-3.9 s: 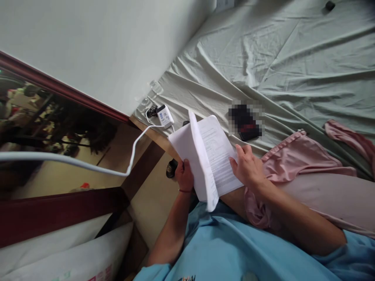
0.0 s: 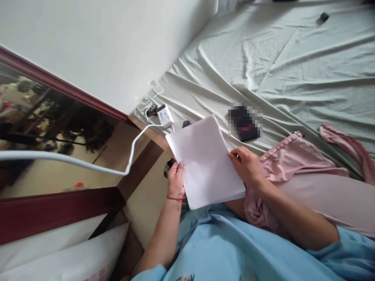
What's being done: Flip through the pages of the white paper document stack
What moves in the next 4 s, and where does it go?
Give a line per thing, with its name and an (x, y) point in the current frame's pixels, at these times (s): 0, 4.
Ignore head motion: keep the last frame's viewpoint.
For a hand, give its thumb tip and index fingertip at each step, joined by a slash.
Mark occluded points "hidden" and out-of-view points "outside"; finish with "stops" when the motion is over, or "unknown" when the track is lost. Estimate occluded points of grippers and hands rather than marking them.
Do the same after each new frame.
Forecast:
right hand: (230, 154)/(230, 159) (231, 154)/(230, 145)

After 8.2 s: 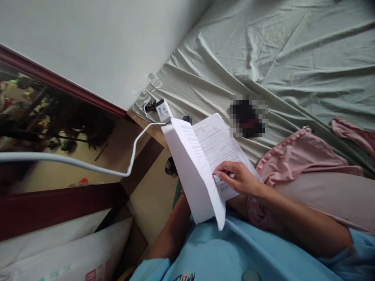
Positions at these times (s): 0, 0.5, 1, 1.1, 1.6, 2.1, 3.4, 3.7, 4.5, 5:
white paper document stack: (208, 164) (212, 162) (199, 157) (205, 162) (210, 179) (209, 181) (216, 178) (216, 178) (216, 177) (217, 171)
right hand: (216, 173)/(215, 177) (218, 169)/(217, 174) (227, 153)/(230, 142) (225, 156)/(224, 159) (220, 166)/(220, 170) (219, 168)/(219, 173) (226, 155)/(228, 165) (225, 157)/(230, 167) (228, 153)/(234, 162) (231, 151)/(239, 160)

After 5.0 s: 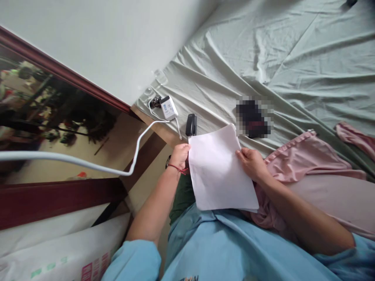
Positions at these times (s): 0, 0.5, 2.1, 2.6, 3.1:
white paper document stack: (221, 169) (219, 167) (219, 161) (221, 161) (218, 157)
left hand: (193, 146)/(192, 149) (191, 140)/(190, 145) (190, 163)/(195, 160) (199, 164)/(199, 161) unknown
right hand: (236, 151)/(243, 160) (235, 151)/(242, 160) (237, 147)/(235, 155) (239, 145)/(237, 152) (239, 150)/(239, 140)

